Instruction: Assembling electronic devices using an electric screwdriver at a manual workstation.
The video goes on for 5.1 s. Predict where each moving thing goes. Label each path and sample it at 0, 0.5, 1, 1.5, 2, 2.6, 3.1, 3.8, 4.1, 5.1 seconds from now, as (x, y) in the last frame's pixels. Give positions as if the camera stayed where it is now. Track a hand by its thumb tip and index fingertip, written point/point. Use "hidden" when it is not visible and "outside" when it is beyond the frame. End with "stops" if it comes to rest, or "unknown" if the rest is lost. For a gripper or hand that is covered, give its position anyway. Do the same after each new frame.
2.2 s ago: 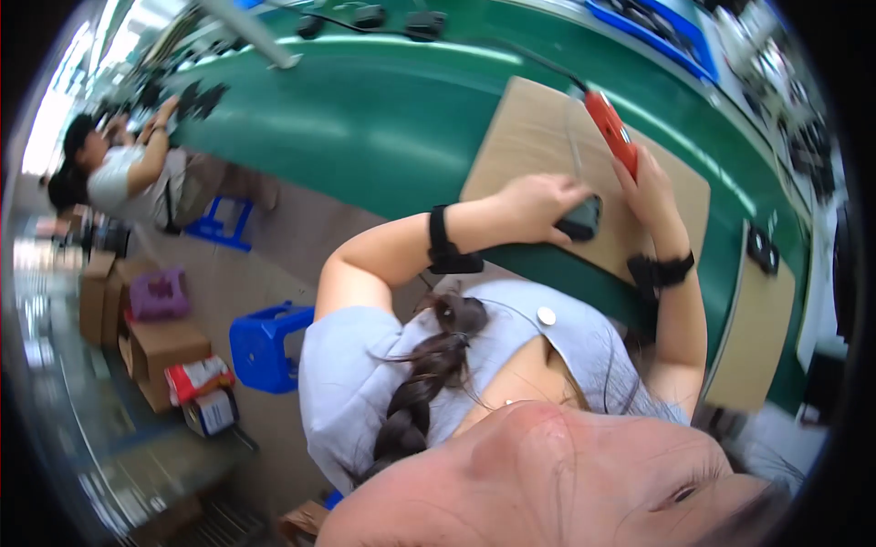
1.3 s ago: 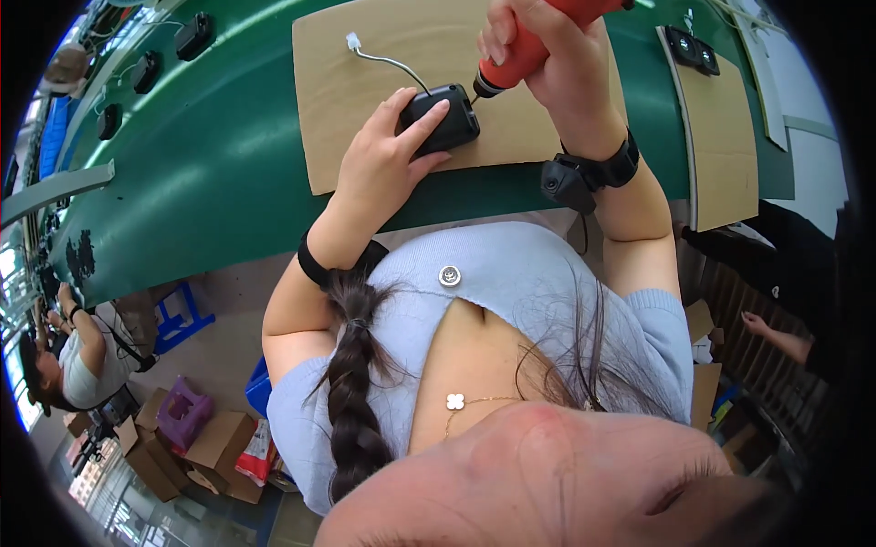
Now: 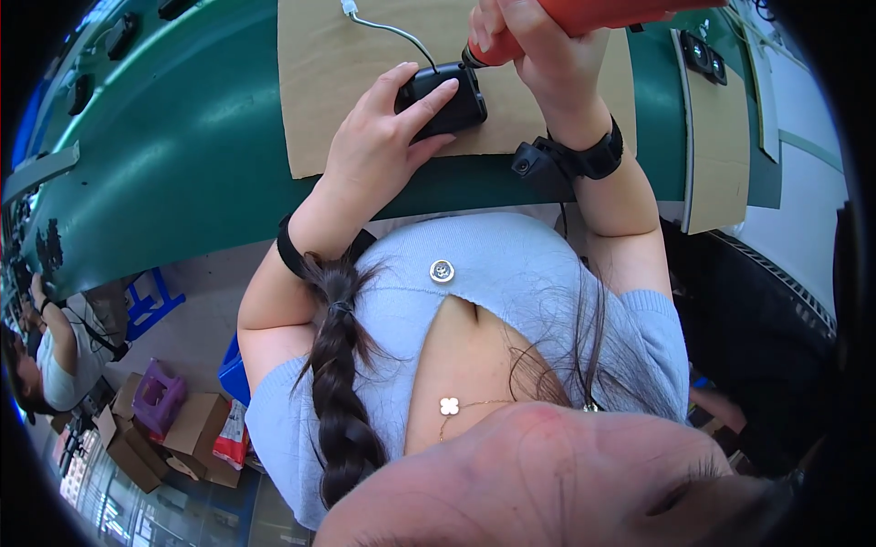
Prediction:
red electric screwdriver: (582, 14) (573, 0) (514, 2) (624, 33) (642, 69) (628, 76) (629, 82) (595, 79) (584, 65) (603, 27)
right hand: (496, 1)/outside outside (380, 31)/(385, 2) (500, 21)/outside (556, 49)/(569, 25) (516, 69)/(543, 37) (552, 89)/(540, 40) (470, 86)/(493, 43) (440, 99)/(459, 52) outside

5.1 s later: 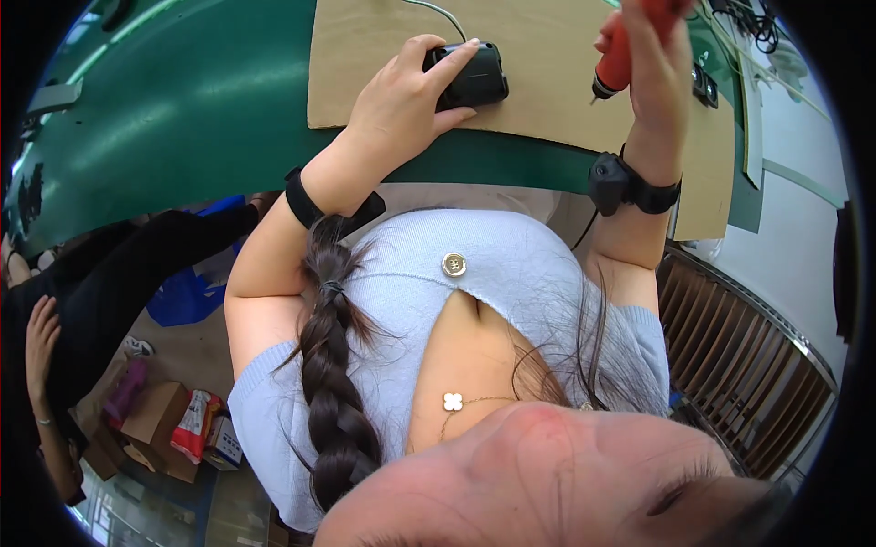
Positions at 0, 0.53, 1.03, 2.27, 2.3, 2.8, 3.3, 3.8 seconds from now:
red electric screwdriver: (634, 38) (512, 28) (491, 27) (491, 27) (491, 27) (491, 28) (483, 29) (484, 21)
black device with white lead: (467, 75) (453, 110) (568, 94) (729, 118) stops
left hand: (466, 105)/(481, 54) (445, 138)/(470, 100) (490, 136)/(530, 87) outside outside outside outside outside
right hand: (634, 7)/outside (518, 42)/(542, 3) (647, 94)/(554, 41) (684, 50)/(688, 38) (667, 47)/(671, 32) (494, 48)/(501, 10) stops

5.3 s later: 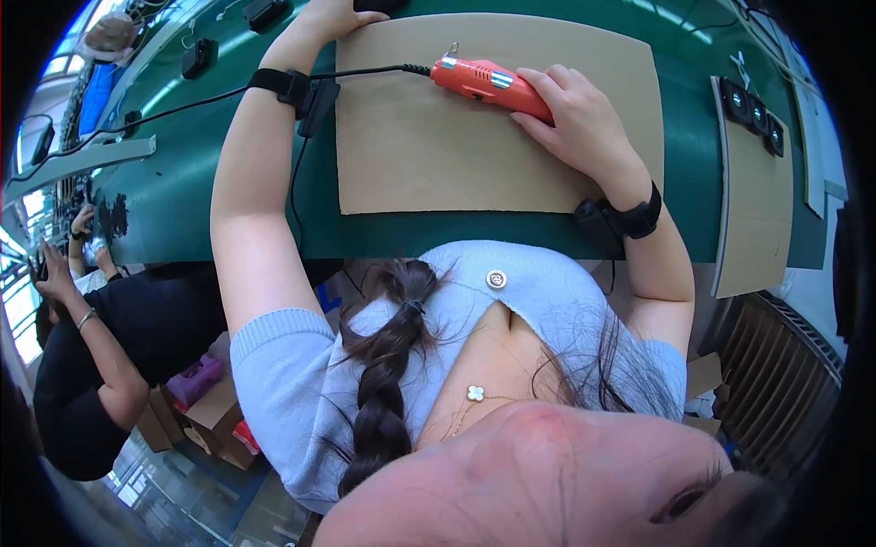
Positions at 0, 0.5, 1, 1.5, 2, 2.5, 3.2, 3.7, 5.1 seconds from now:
red electric screwdriver: (508, 90) (503, 88) (501, 89) (498, 91) (496, 93) (497, 94) (491, 91) (564, 43) (611, 106)
black device with tagged white lead: (379, 4) outside outside outside outside outside outside (463, 156) (494, 170)
left hand: (380, 20)/outside (393, 9)/outside (401, 8)/outside outside outside (406, 1)/outside outside (450, 185)/(461, 129) (491, 195)/(501, 155)

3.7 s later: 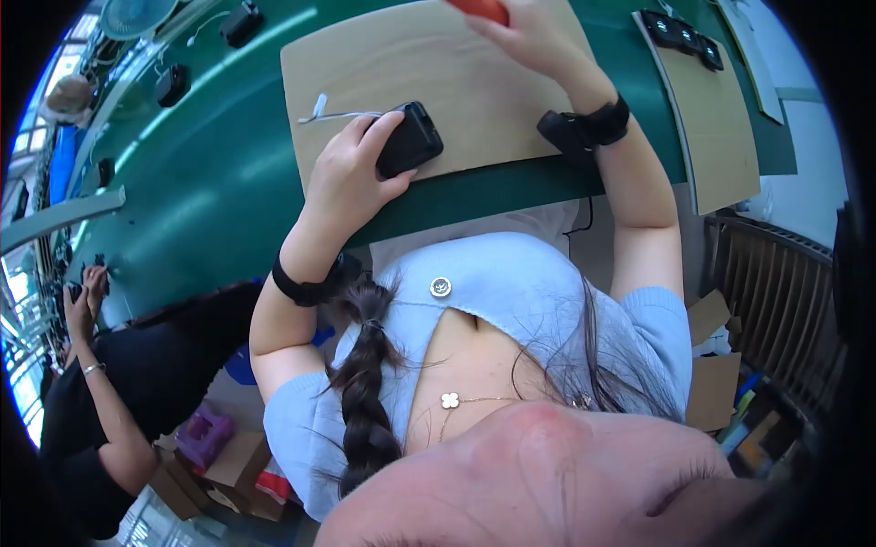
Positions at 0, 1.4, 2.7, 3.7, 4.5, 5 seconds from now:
red electric screwdriver: (480, 7) (519, 25) (460, 25) (457, 39) (562, 66) (540, 64)
black device with tagged white lead: (405, 139) (440, 145) (446, 142) (444, 134) (433, 136) (432, 137)
left hand: (400, 174)/(396, 112) (445, 173)/(442, 126) (456, 172)/(449, 120) (453, 159)/(445, 112) (441, 164)/(433, 116) (439, 165)/(431, 118)
right hand: (471, 23)/(476, 8) (422, 57)/(432, 30) (395, 40)/(407, 11) (387, 64)/(395, 27) (506, 60)/(515, 32) (461, 78)/(481, 46)

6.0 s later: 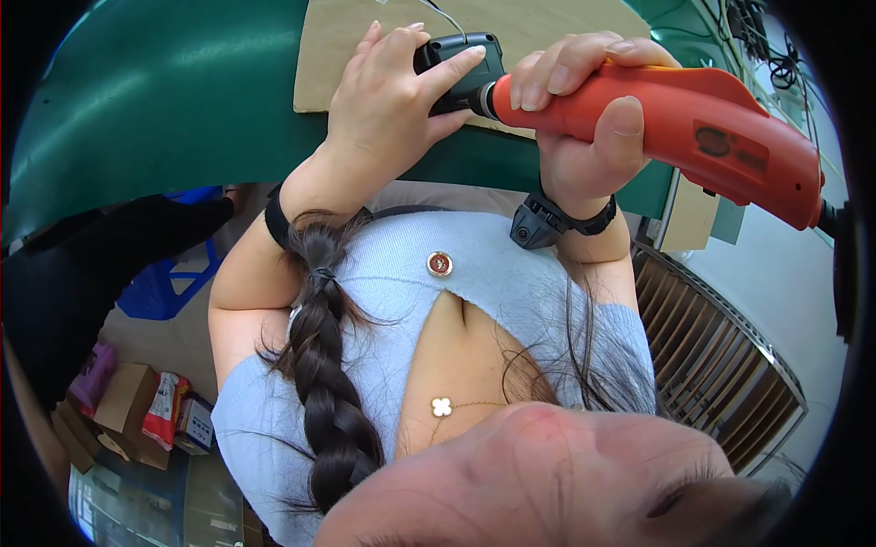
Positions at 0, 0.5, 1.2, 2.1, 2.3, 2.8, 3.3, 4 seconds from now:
red electric screwdriver: (657, 119) (650, 110) (678, 123) (502, 24) stops
black device with tagged white lead: (461, 72) (463, 70) (460, 69) (524, 68) (704, 90) (717, 133) (723, 131) (715, 110)
left hand: (452, 107)/(479, 53) (455, 107)/(482, 51) (453, 101)/(475, 42) (508, 106)/(538, 15) (511, 103)/(565, 42) (501, 5)/outside (660, 83)/(690, 61) (667, 81)/(689, 62)
right hand: (636, 130)/(609, 47) (573, 114)/(561, 44) (660, 111)/(637, 48) (601, 67)/(529, 38) (720, 101)/(699, 64) (716, 129)/(724, 130) (708, 118)/(718, 116) (709, 109)/(714, 103)

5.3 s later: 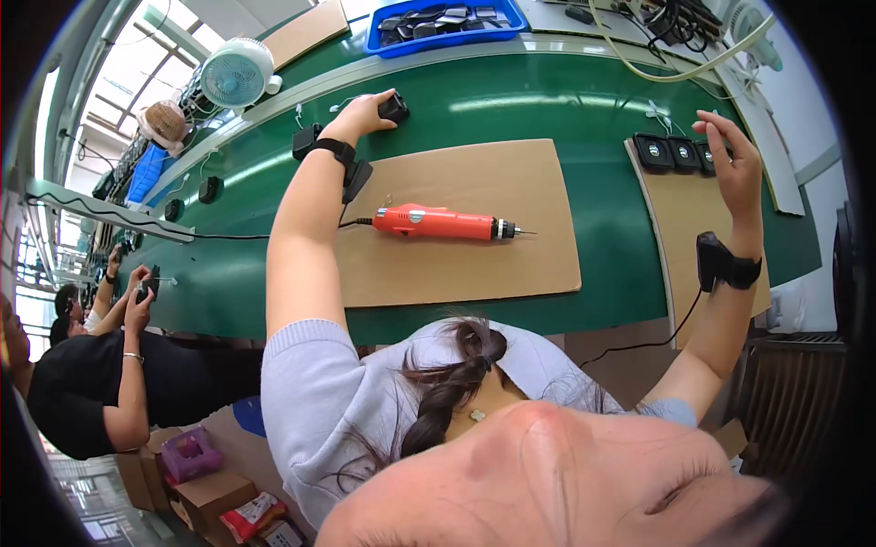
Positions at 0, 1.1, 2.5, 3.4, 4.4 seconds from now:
red electric screwdriver: (442, 223) (454, 199) (427, 195) (405, 200) (452, 229)
black device with white lead: (391, 108) (409, 265) (420, 266) (427, 264) (430, 262)
left hand: (389, 129)/(392, 94) (419, 288)/(416, 247) (430, 290)/(428, 252) (441, 289)/(439, 250) (442, 286)/(437, 247)
right hand: (709, 124)/(700, 110) (446, 170)/(448, 150) (407, 204)/(418, 180) (386, 211)/(400, 173) (450, 221)/(469, 189)

